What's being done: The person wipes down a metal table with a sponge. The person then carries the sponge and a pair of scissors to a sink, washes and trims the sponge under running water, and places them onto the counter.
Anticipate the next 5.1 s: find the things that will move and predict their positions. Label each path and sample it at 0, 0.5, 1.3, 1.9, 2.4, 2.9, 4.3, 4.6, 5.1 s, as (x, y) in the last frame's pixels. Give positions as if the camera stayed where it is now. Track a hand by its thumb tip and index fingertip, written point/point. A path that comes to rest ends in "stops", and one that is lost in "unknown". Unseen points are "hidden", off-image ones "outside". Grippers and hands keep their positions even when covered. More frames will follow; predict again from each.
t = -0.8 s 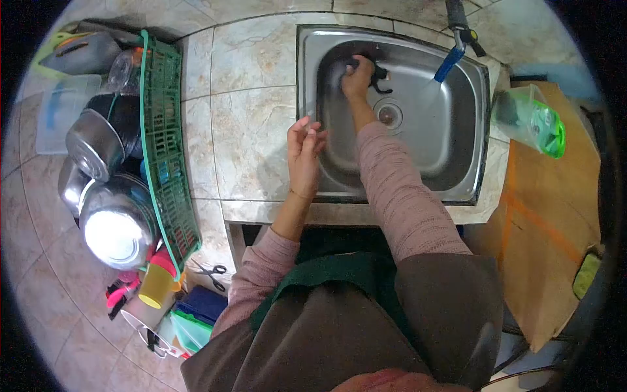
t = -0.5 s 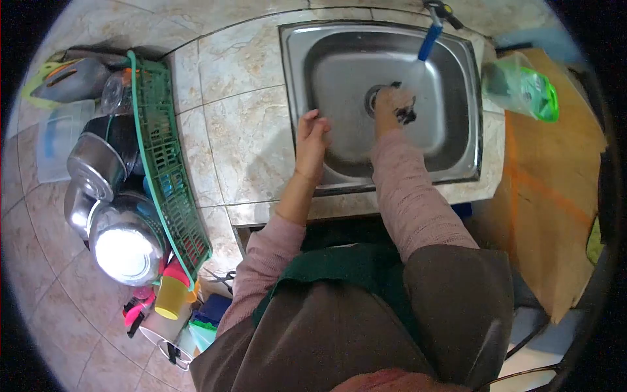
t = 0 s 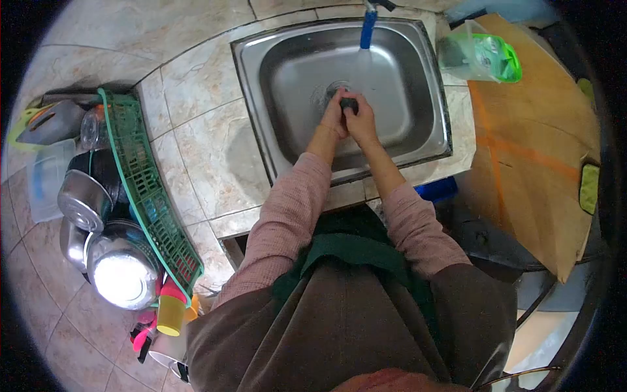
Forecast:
dark worn sponge: (349, 104) (359, 103) (368, 103) (358, 107) (356, 110) (354, 104) (349, 100) (353, 103) (394, 129)
black and yellow faucet handle: (384, 4) (384, 4) (384, 4) (384, 4) (384, 4) (384, 4) outside outside outside
left hand: (341, 89)/(355, 94) (345, 80)/(352, 81) (329, 90)/(352, 102) (339, 83)/(357, 88) (366, 110)/(369, 108) (367, 109)/(363, 103) (363, 92)/(365, 93) (370, 100)/(370, 101) (402, 125)/(406, 135)
right hand: (350, 108)/(350, 96) (369, 118)/(364, 111) (379, 108)/(369, 100) (375, 140)/(364, 131) (351, 93)/(347, 92) (332, 71)/(330, 78) outside/(391, 8) (376, 25)/(370, 39) (378, 96)/(370, 98)

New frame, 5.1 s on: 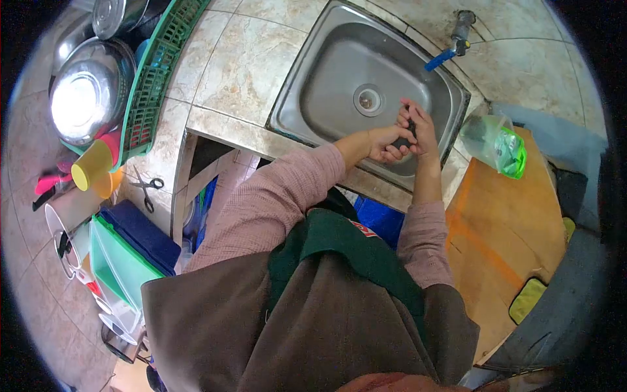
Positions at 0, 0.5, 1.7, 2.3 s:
dark worn sponge: (407, 137) hidden (223, 174) (144, 199)
left hand: (414, 139)/(412, 148) (403, 138)/(403, 138) (221, 192)/(203, 178) (152, 197)/(148, 197)
right hand: (413, 106)/(404, 104) (404, 90)/(401, 102) (220, 167)/(225, 149) (151, 202)/(142, 198)

